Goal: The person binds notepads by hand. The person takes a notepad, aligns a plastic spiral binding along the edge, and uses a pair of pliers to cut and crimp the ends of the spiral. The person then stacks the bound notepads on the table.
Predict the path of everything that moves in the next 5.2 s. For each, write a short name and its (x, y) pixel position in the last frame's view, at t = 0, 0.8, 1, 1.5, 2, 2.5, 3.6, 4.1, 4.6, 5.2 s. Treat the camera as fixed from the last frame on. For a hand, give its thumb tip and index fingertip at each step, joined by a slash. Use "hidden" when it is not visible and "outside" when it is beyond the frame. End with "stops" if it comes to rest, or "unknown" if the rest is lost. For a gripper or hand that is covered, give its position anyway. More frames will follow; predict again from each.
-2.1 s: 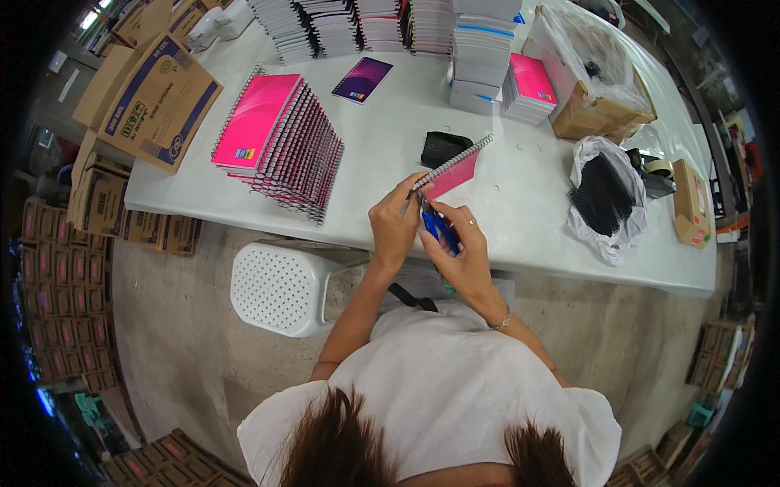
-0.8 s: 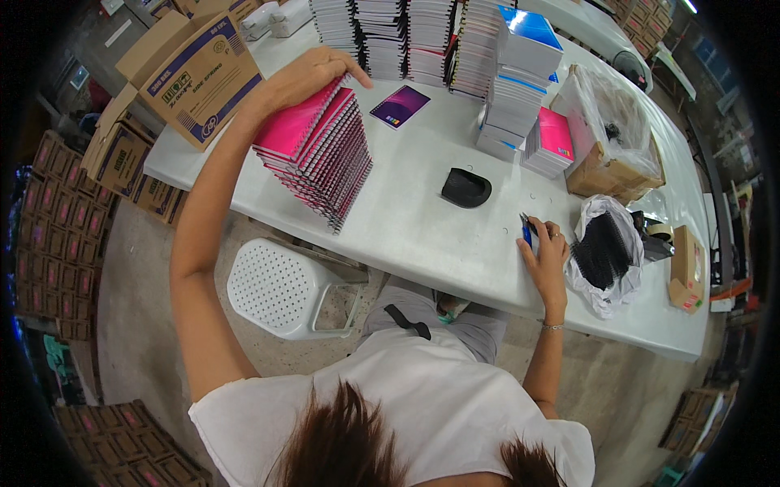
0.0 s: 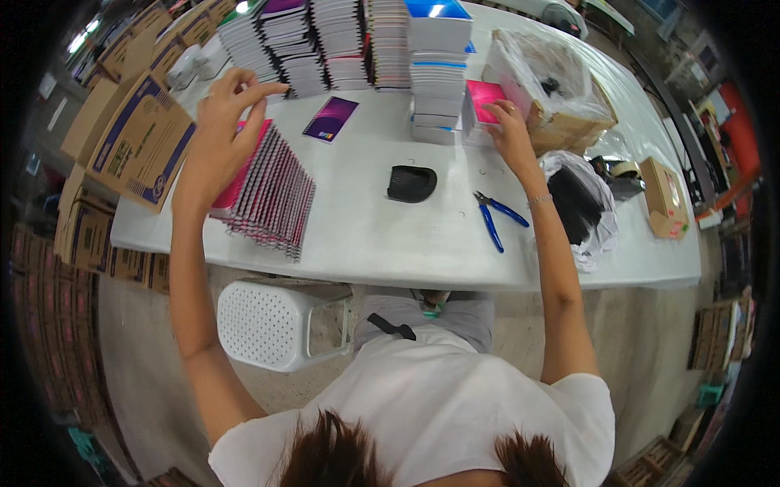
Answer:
pink spiral notepad: (486, 100) (487, 100) (485, 99) (486, 101) (488, 102) (537, 109) (429, 229) (421, 226) stops
black spiral coil: hidden hidden hidden hidden hidden hidden (580, 230) (593, 217) (487, 232) (489, 233)
left hand: (261, 108)/(283, 94) (416, 246)/(429, 237) (410, 250)/(421, 241) (411, 255)/(422, 244) (413, 260)/(423, 249) (447, 220)/(456, 199) (434, 246)/(422, 223) (450, 242)/(425, 225) (453, 238)/(426, 225) (451, 233)/(429, 217)
right hand: (490, 127)/(487, 106) (493, 128)/(490, 110) (492, 127)/(489, 110) (490, 127)/(488, 110) (496, 127)/(484, 103) (538, 147)/(552, 127) (575, 229)/(582, 225) (583, 211)/(583, 202) (470, 234)/(469, 227) (472, 230)/(467, 230)

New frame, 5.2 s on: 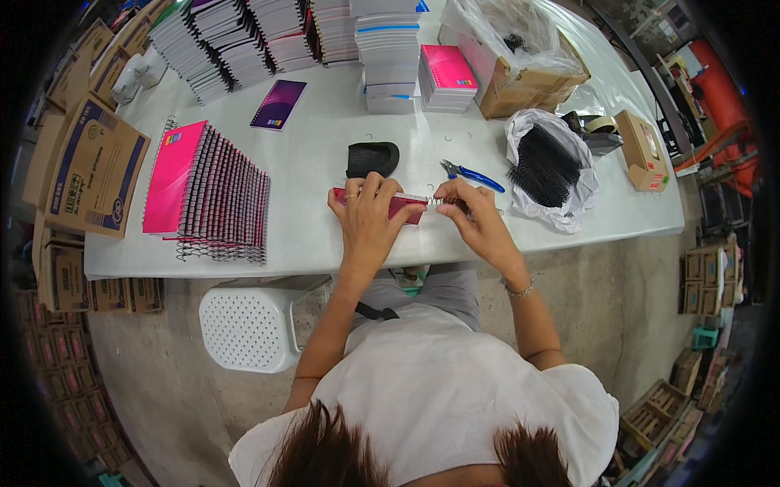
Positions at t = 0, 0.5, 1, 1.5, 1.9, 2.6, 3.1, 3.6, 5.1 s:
pink spiral notepad: (383, 206) (390, 204) (349, 214) (352, 220) (366, 221) (365, 220) (362, 218) (368, 220) (377, 215)
black spiral coil: (463, 205) (469, 197) (430, 227) (432, 238) (438, 245) (447, 246) (407, 237) (413, 237) (411, 221)
black rubber pad: (373, 158) (373, 158) (373, 158) (400, 160) (418, 187) (412, 219) (402, 198) (396, 205) (386, 185)
left hand: (421, 209)/(395, 195) (385, 200)/(379, 183) (347, 217)/(330, 199) (372, 228)/(323, 183) (386, 232)/(339, 182) (385, 236)/(331, 173) (386, 234)/(323, 164) (389, 234)/(330, 164) (392, 233)/(339, 166)
right hand: (444, 204)/(438, 204) (429, 200)/(431, 196) (392, 176)/(389, 144) (384, 187)/(382, 162) (422, 213)/(402, 174) (411, 244)/(389, 205) (395, 221)/(388, 187) (398, 205)/(385, 186) (379, 217)/(391, 202)

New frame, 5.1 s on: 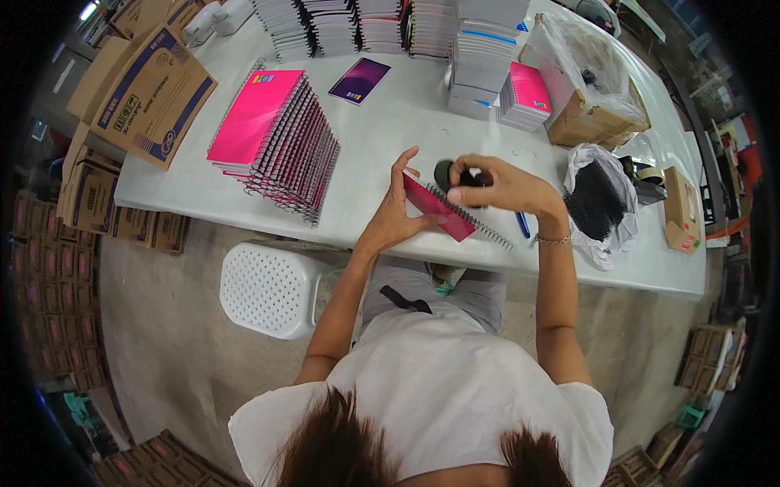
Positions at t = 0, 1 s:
black spiral coil: (470, 219) (452, 225)

